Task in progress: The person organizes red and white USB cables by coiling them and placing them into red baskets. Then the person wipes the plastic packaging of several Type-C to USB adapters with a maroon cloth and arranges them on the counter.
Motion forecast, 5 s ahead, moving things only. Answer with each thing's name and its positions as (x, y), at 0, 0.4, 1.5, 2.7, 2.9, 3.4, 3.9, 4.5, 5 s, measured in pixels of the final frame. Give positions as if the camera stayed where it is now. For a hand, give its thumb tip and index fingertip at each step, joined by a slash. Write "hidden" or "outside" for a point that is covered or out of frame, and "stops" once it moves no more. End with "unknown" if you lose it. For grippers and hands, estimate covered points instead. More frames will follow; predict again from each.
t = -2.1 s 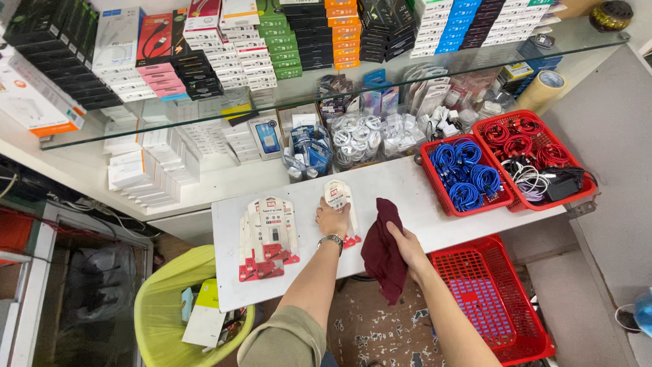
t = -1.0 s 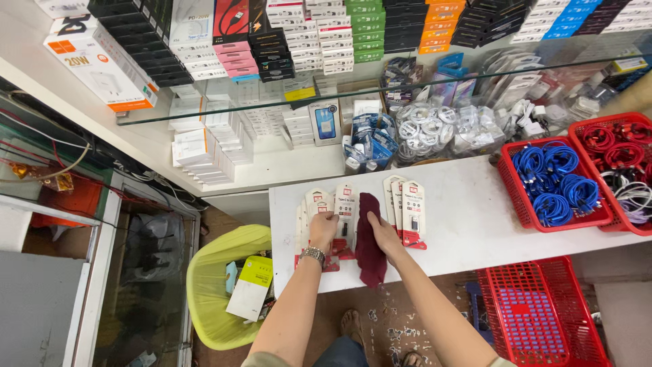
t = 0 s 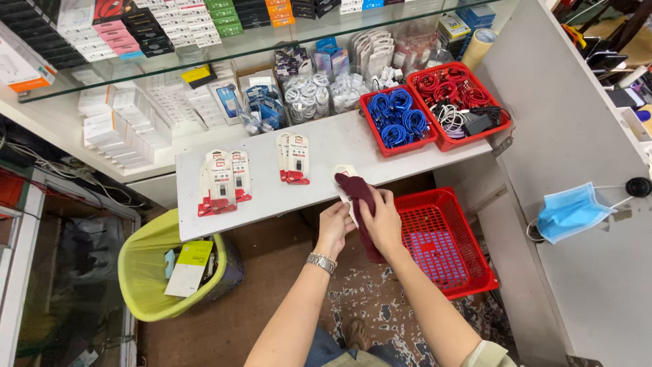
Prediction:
maroon cloth: (362, 204) (362, 200) (365, 198) (372, 235) (347, 221) (335, 183) (338, 194) (366, 195) (335, 179)
white and red adapter pack: (347, 192) (348, 200) (347, 216) (316, 201) (318, 209) (337, 234) (329, 239) (333, 226) (333, 212)
left hand: (346, 203)/(352, 201) (350, 208)/(357, 207) (340, 212)/(339, 209) (275, 177)/(287, 160) (277, 187)/(278, 177) (325, 201)/(341, 205) (322, 202)/(340, 209) (324, 206)/(342, 209) (322, 190)/(327, 188)
right hand: (363, 203)/(368, 186) (366, 194)/(378, 176) (364, 193)/(359, 187) (378, 216)/(366, 214) (349, 207)/(346, 199) (335, 194)/(338, 190) (351, 181)/(360, 170) (359, 175)/(359, 170) (338, 180)/(340, 172)

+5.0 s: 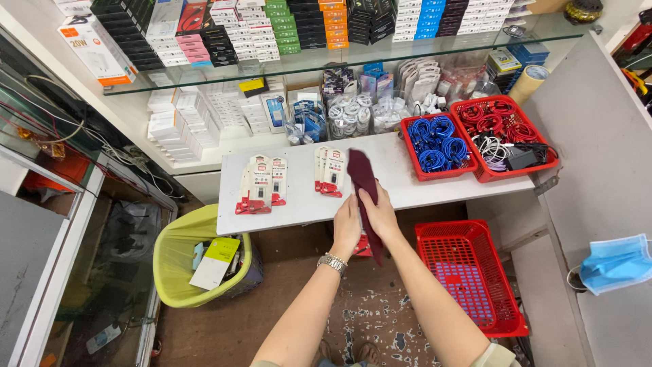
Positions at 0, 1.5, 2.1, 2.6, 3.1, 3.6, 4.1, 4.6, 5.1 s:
maroon cloth: (365, 189) (328, 163) (313, 163) (327, 167) (310, 169) (321, 149) (435, 201) (423, 195) (430, 203)
white and red adapter pack: (360, 219) (340, 171) stops
white and red adapter pack: (260, 185) (263, 179) (266, 175) (271, 180) (273, 177) (319, 138) (411, 198) (429, 183) (424, 183)
left hand: (351, 197)/(356, 196) (272, 191)/(250, 176) (275, 172)/(271, 165) (284, 190)/(265, 179) (292, 191)/(270, 169) (309, 149)/(328, 146) (399, 184)/(421, 189) (409, 190)/(428, 188) (407, 179)/(427, 180)
right hand: (368, 189)/(370, 183) (319, 161)/(329, 158) (311, 143)/(311, 152) (326, 146)/(324, 155) (309, 147)/(311, 157) (319, 158)/(328, 146) (438, 199)/(442, 189) (421, 216)/(436, 195) (428, 225)/(440, 201)

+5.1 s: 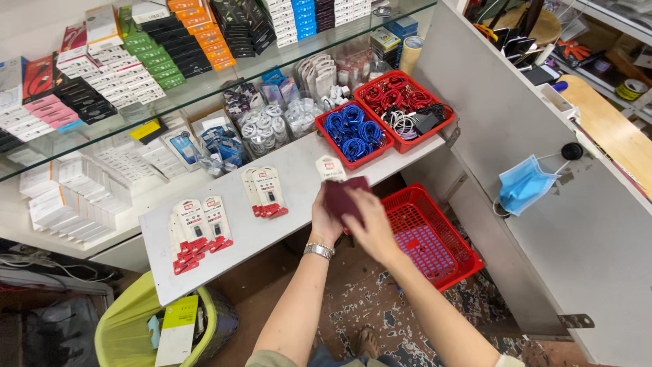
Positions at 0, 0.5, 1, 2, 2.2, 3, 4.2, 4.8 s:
maroon cloth: (346, 199) (337, 215) (348, 169) (347, 183) (341, 184) (360, 220) (355, 154) (340, 204)
white and red adapter pack: (333, 183) (328, 183) (358, 231) (334, 196) (325, 182) (310, 187) (341, 205) (301, 187)
left hand: (322, 182)/(342, 176) (316, 177)/(336, 169) (349, 202)/(368, 209) (333, 187)/(338, 188) (319, 177)/(338, 172) (289, 169)/(312, 160) (324, 181)/(347, 184) (281, 170)/(310, 165)
right hand: (352, 220)/(354, 194) (348, 234)/(342, 208) (356, 178)/(363, 166) (345, 179)/(337, 178) (337, 193)/(335, 181) (355, 211)/(353, 198) (356, 162)/(360, 151) (347, 205)/(347, 194)

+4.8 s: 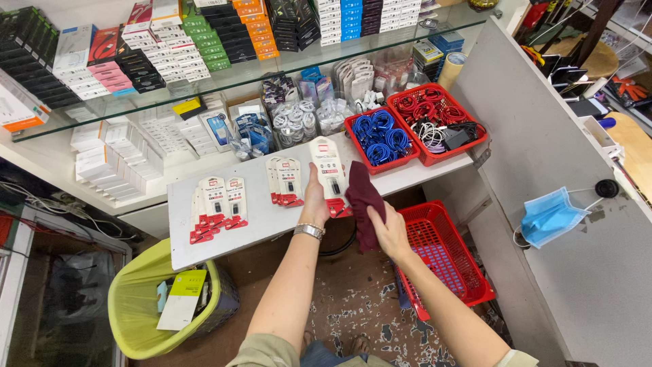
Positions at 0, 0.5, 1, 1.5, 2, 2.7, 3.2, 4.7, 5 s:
maroon cloth: (364, 204) (351, 210) (365, 194) (344, 181) (330, 190) (270, 177) (259, 175) (355, 161) (357, 187)
white and red adapter pack: (331, 177) (329, 169) (348, 176) (335, 196) (296, 188) (298, 181) stops
white and red adapter pack: (216, 202) (216, 202) (216, 202) (216, 202) (216, 202) (208, 196) (227, 194) (339, 148) (318, 155)
left hand: (312, 163)/(340, 163) (312, 161)/(337, 159) (350, 180)/(349, 179) (333, 188)/(334, 180) (290, 185)/(287, 179) (228, 205)/(206, 201) (232, 195)/(235, 194) (332, 156)/(354, 155) (291, 149)/(319, 137)
right hand: (370, 206)/(372, 196) (358, 228)/(360, 204) (359, 190)/(364, 176) (338, 174)/(340, 166) (325, 171)/(327, 169) (261, 158)/(267, 158) (254, 153)/(257, 158) (351, 163)/(350, 155) (360, 206)/(361, 184)

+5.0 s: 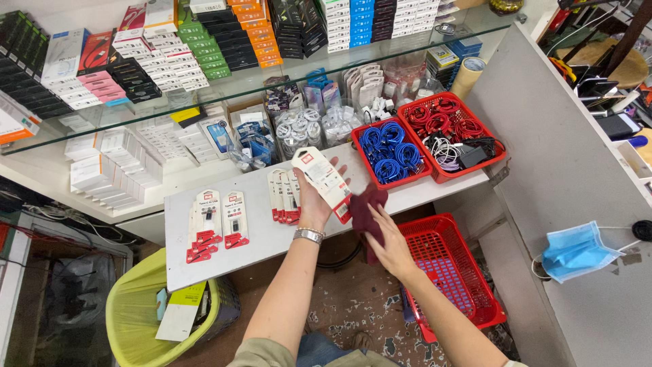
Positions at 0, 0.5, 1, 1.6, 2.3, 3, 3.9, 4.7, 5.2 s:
maroon cloth: (367, 214) (367, 180) (385, 218) (345, 176) (370, 220) (388, 181) (390, 170) (338, 203) (294, 196)
white and red adapter pack: (324, 185) (335, 174) (317, 167) (336, 187) (335, 184) (367, 167) (347, 199) (288, 195) (278, 194)
left hand: (295, 169)/(326, 156) (326, 165)/(339, 168) (300, 153)/(332, 151) (330, 177)/(352, 173) (322, 169)/(330, 171) (347, 188)/(347, 189) (344, 201)/(346, 199) (291, 204)/(291, 205) (256, 223)/(238, 219)
right hand: (369, 236)/(371, 210) (358, 201)/(365, 185) (391, 207)/(389, 205) (345, 189)/(359, 168) (376, 201)/(366, 197) (382, 175)/(392, 163) (384, 161)/(386, 155) (341, 180)/(340, 182) (291, 177)/(295, 182)

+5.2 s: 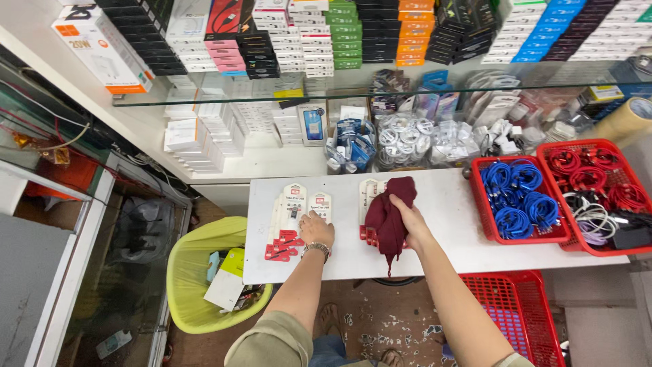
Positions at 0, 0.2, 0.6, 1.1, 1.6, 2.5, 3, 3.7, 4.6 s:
maroon cloth: (389, 216) (363, 217) (367, 219) (433, 209) (522, 248) (530, 251) (491, 231) (461, 214) (453, 205)
white and red adapter pack: (320, 214) (316, 217) (320, 215) (415, 203) (485, 266) (504, 326) (490, 307) (475, 216) (464, 218)
left hand: (330, 226)/(313, 217) (333, 239)/(307, 220) (338, 231)/(306, 216) (399, 208)/(406, 204) (446, 251)/(449, 248) (452, 272)/(449, 273) (446, 263)/(446, 256) (441, 223)/(444, 216) (440, 216)/(439, 213)
right hand: (394, 196)/(391, 199) (363, 196)/(362, 199) (367, 197)/(366, 202) (423, 200)/(436, 185) (515, 236)/(516, 227) (528, 231)/(530, 221) (502, 211)/(495, 204) (459, 223)/(480, 203) (457, 228)/(476, 203)

